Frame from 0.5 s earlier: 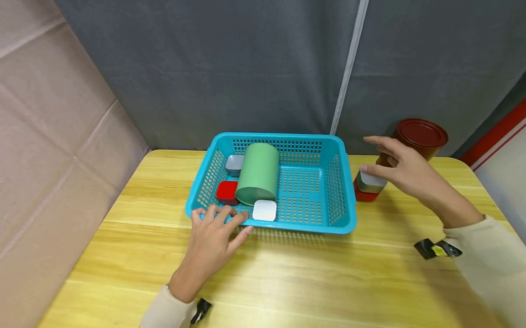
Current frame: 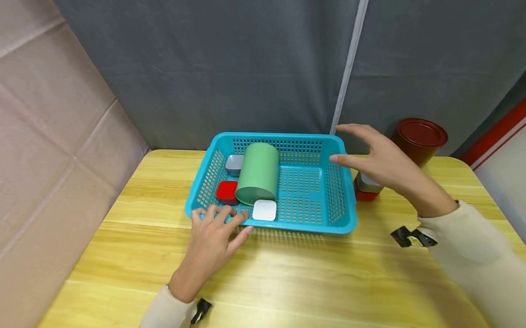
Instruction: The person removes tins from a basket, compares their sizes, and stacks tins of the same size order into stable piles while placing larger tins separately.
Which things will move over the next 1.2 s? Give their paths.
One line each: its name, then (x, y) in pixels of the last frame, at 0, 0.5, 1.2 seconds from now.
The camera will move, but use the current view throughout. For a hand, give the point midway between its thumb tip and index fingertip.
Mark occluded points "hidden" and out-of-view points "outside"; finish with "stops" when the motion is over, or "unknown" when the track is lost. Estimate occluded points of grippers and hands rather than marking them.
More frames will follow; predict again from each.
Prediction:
right hand: (334, 143) (300, 137) (263, 146)

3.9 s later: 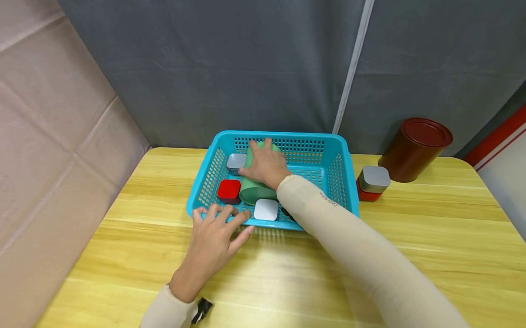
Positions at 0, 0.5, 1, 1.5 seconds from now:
large green cylindrical tin: (261, 173) (261, 173) (266, 170) (270, 167)
right hand: (244, 155) (245, 155) (251, 149) (256, 143)

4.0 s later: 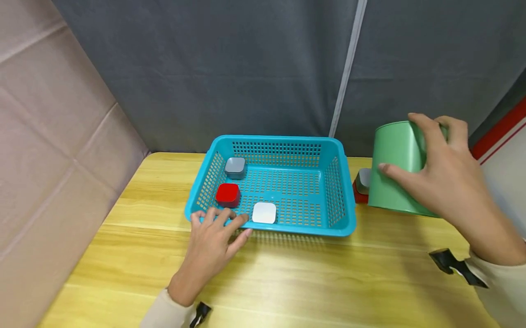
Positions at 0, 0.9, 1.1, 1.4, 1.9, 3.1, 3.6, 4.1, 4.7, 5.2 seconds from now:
large green cylindrical tin: (404, 169) (429, 189) (430, 194) (431, 197) (433, 197) (440, 196) (440, 196) stops
right hand: (401, 137) (431, 165) (431, 170) (432, 177) (435, 181) (442, 195) (442, 193) (428, 186) (396, 177) (359, 164)

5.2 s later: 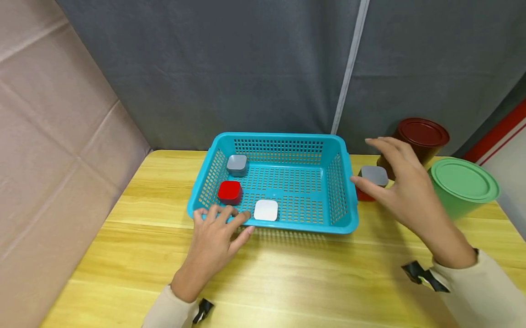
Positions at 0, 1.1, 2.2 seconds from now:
right hand: (361, 162) (299, 140) (263, 159)

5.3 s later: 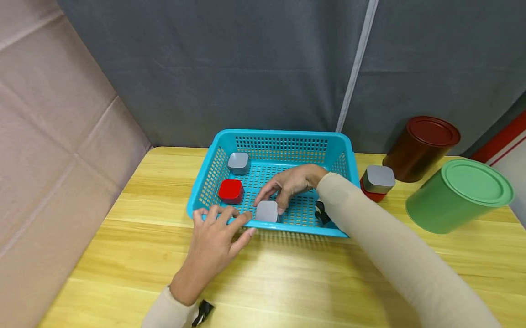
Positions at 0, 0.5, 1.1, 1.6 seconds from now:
small square silver tin: (267, 211) (266, 210) (265, 199) (276, 183)
right hand: (266, 211) (265, 210) (265, 197) (276, 182)

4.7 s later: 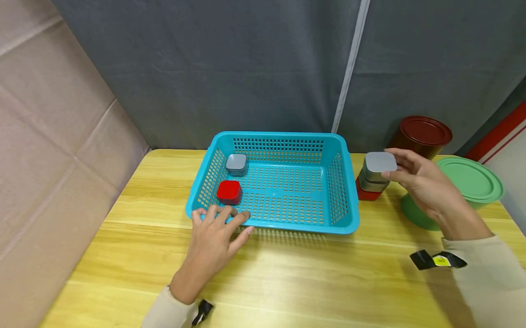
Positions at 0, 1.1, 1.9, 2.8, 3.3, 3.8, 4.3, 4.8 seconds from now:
right hand: (385, 162) (387, 163) (386, 157) (386, 138) (366, 130) (341, 124) (312, 118) (288, 120)

